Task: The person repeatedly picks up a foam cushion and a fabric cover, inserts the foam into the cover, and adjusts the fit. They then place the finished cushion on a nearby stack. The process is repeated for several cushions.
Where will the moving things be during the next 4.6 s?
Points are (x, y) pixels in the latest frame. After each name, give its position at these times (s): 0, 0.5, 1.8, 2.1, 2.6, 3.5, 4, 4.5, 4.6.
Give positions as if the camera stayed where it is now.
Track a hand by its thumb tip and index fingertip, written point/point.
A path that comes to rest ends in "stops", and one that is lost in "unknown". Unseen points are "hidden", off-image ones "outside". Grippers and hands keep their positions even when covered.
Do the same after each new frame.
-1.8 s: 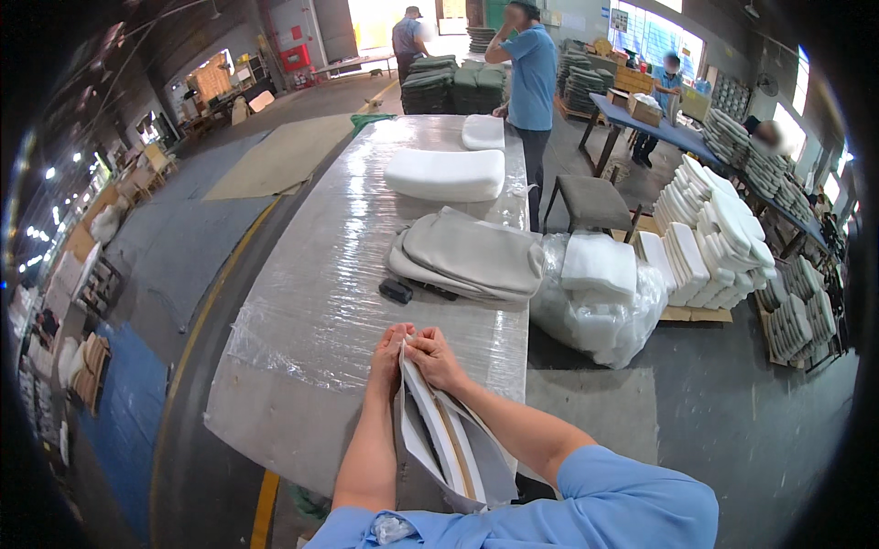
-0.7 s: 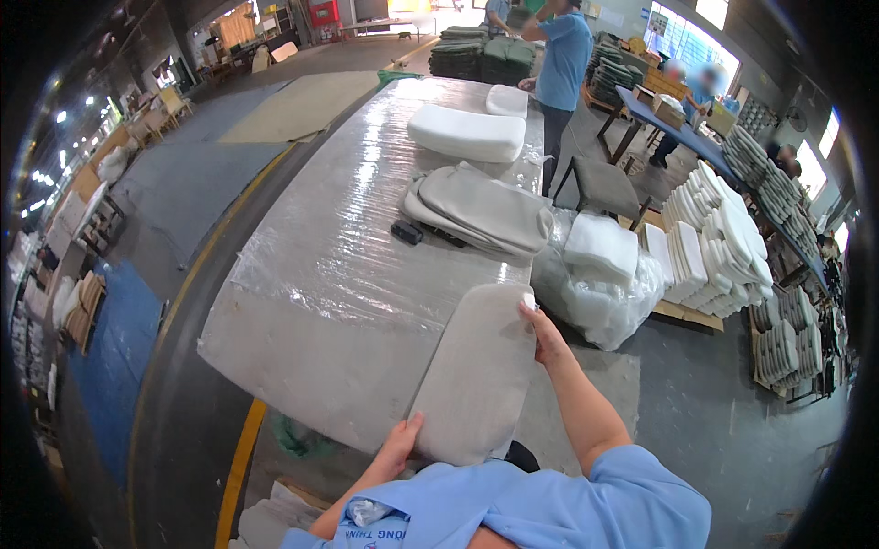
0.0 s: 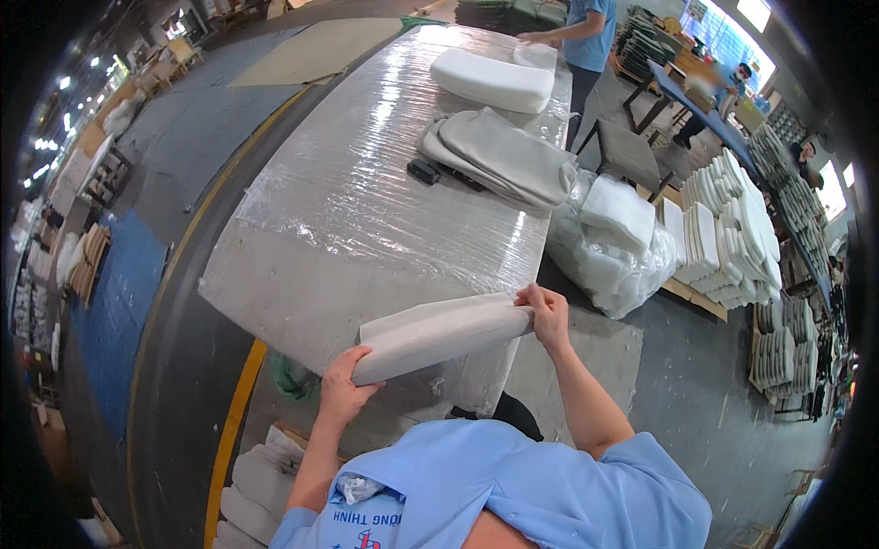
cushion in grey fabric cover: (442, 336) (434, 325) (414, 519) outside (367, 542) (381, 547) (383, 537) stops
left hand: (380, 383)/(367, 350) (383, 353)/(345, 324) outside outside outside outside outside outside outside
right hand: (538, 278)/(523, 285) (528, 248)/(514, 261) (452, 476)/(436, 463) (430, 541)/(427, 523) (409, 521)/(411, 502) (391, 543)/(383, 528) (382, 536)/(383, 518) (380, 535)/(374, 513) (380, 530)/(376, 508)

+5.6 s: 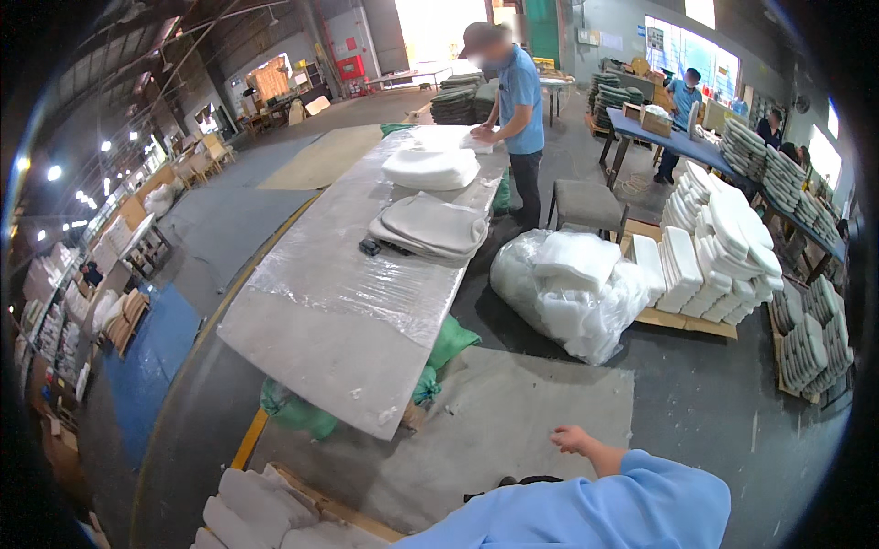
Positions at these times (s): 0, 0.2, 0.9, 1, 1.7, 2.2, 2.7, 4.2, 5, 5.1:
grey fabric cover: (434, 224) (434, 224) (434, 224) (434, 224) (448, 207) (400, 229) (350, 290) (311, 337) (336, 360) (336, 362)
left hand: (420, 510)/(421, 510) (436, 481)/(437, 481) (413, 364)/(414, 363) (403, 352)/(404, 352) (437, 337)/(437, 340) (369, 252)/(350, 243) (322, 298)/(317, 284) (296, 317)/(302, 306) (324, 338)/(328, 332) (325, 338)/(327, 333)
right hand: (550, 440)/(554, 433) (592, 406)/(597, 405) (526, 338)/(530, 347) (503, 284)/(505, 291) (449, 202)/(454, 207) (406, 201)/(399, 194) (342, 224)/(334, 216) (309, 301)/(283, 291) (358, 300)/(354, 299) (359, 300)/(354, 299)

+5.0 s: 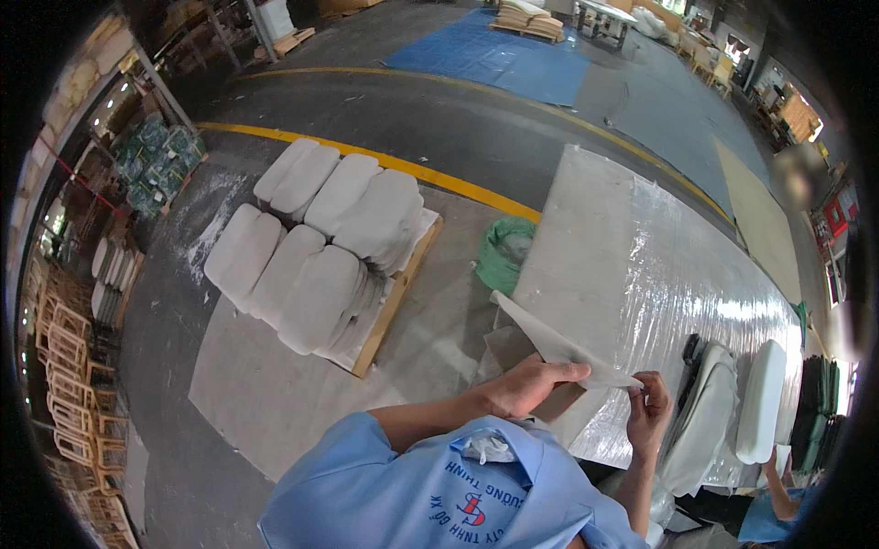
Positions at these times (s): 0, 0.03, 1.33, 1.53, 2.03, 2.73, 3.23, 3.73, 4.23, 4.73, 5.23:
grey fabric cover: (556, 354) (554, 354) (572, 357) (601, 378) (625, 426) (630, 424) (631, 430) (634, 426) (611, 393) (616, 425) (625, 436)
left hand: (584, 367)/(593, 360) (583, 367)/(592, 360) (573, 319)/(582, 316) (612, 376)/(623, 373) (598, 408)/(618, 410) (627, 419)/(639, 416) (617, 449)/(633, 438) (589, 438)/(610, 422) (597, 378)/(601, 387) (600, 405)/(608, 398) (623, 396)/(627, 398)
right hand: (632, 388)/(634, 381) (631, 389)/(633, 382) (628, 469)/(632, 454) (612, 476)/(625, 452) (680, 448)/(685, 441) (688, 434)/(690, 432) (693, 429)/(695, 426) (683, 431)/(688, 423) (633, 414)/(659, 386) (634, 412)/(650, 410) (650, 435)/(663, 430)

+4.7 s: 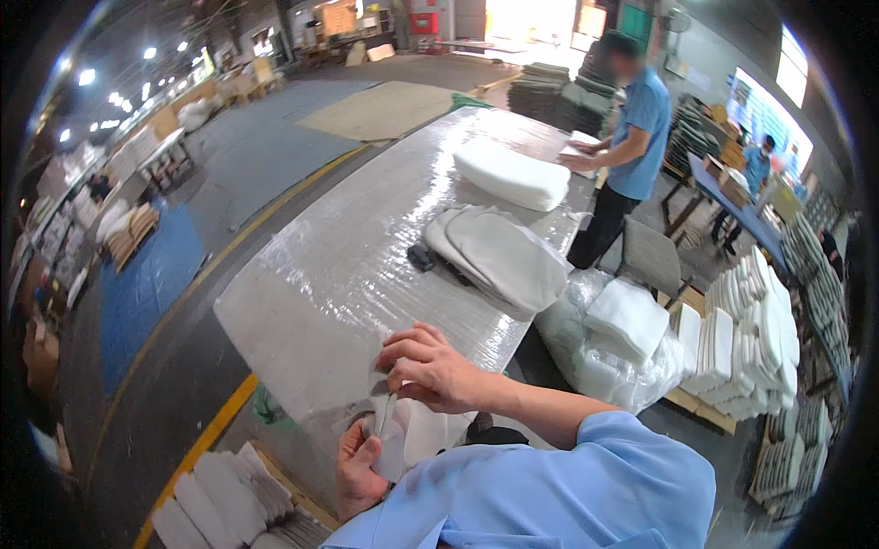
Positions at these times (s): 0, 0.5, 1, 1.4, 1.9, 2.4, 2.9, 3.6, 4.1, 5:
grey fabric cover: (405, 419) (419, 406) (417, 403) (424, 400) (424, 389) (383, 385) (344, 383) (372, 397) (398, 392) (399, 392)
left hand: (375, 436)/(382, 416) (383, 402)/(392, 392) (404, 397)/(404, 382) (398, 393)/(412, 371) (408, 387)/(419, 372) (304, 392)/(331, 369) (240, 483)/(253, 410) (242, 445)/(250, 409) (325, 416)/(336, 404) (351, 378)/(350, 381)
right hand: (400, 397)/(399, 385) (435, 377)/(431, 366) (426, 384)/(424, 369) (429, 381)/(429, 368) (442, 357)/(435, 351) (440, 325)/(432, 301) (439, 350)/(414, 333) (475, 338)/(469, 334) (476, 332)/(474, 328) (585, 194)/(577, 201)

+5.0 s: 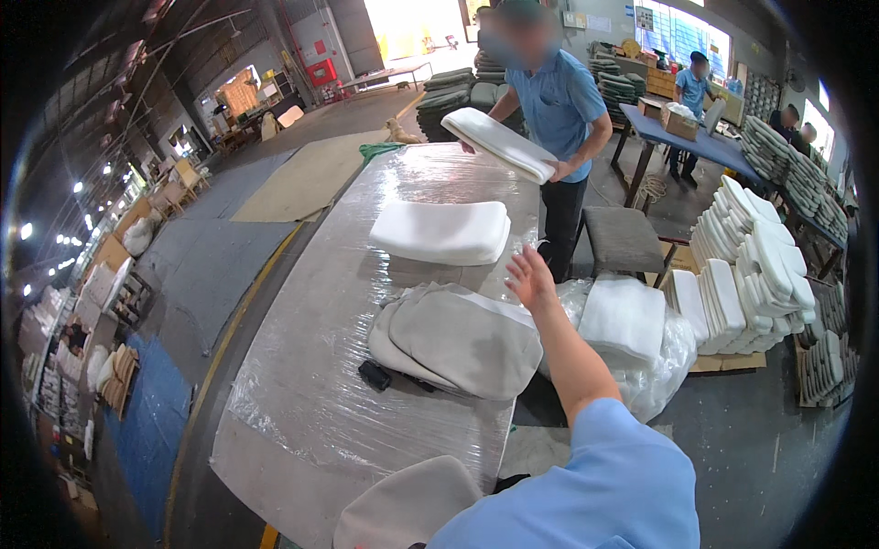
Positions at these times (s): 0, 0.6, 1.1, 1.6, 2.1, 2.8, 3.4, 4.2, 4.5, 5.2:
grey fabric cover: (408, 505) (401, 508) (253, 461) (285, 477) (285, 477) (285, 477) (285, 477) (285, 477) (282, 480) (321, 517)
white foam cushion: (500, 144) (507, 216) (484, 294) (436, 461) (408, 542) (402, 539) (383, 538) outside outside outside
left hand: (354, 520)/(355, 516) outside/(334, 538) (216, 498)/(223, 476) (362, 538)/(366, 520) outside outside outside outside/(391, 537) outside/(394, 540) (401, 547)/(397, 541)
right hand: (528, 244)/(522, 247) (535, 208)/(519, 210) (502, 294)/(503, 288) (466, 448)/(461, 437) outside/(463, 543) (428, 439)/(440, 449) (428, 438)/(433, 450) (336, 426)/(344, 424) (302, 430)/(309, 426) (369, 467)/(368, 471)

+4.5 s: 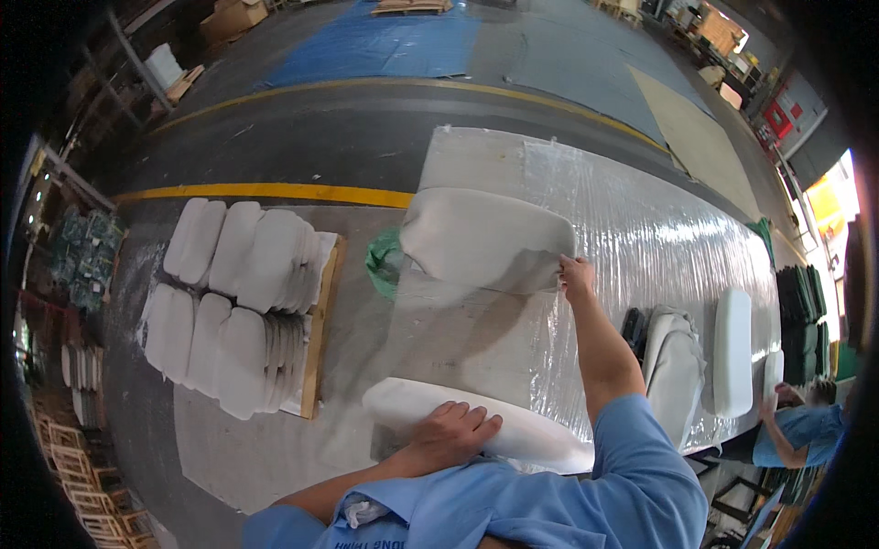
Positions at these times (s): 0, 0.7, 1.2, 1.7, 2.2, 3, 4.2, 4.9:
grey fabric cover: (486, 240) (525, 352) (528, 366) (532, 378) (567, 348) (586, 397) (489, 461) (464, 480)
white foam cushion: (478, 423) (487, 441) (504, 464) stops
left hand: (473, 443)/(491, 421) (493, 438)/(486, 421) (459, 355)/(452, 365) (469, 351)/(468, 359) (519, 225)/(532, 218) (541, 376)/(548, 347) (433, 431)/(430, 421) (410, 455)/(432, 438)
right hand: (552, 252)/(555, 256) (590, 384)/(576, 377) (584, 415)/(574, 404) (572, 431)/(561, 424) (547, 445)/(545, 434) (626, 374)/(623, 364) (435, 387)/(436, 393) (423, 420)/(435, 431)

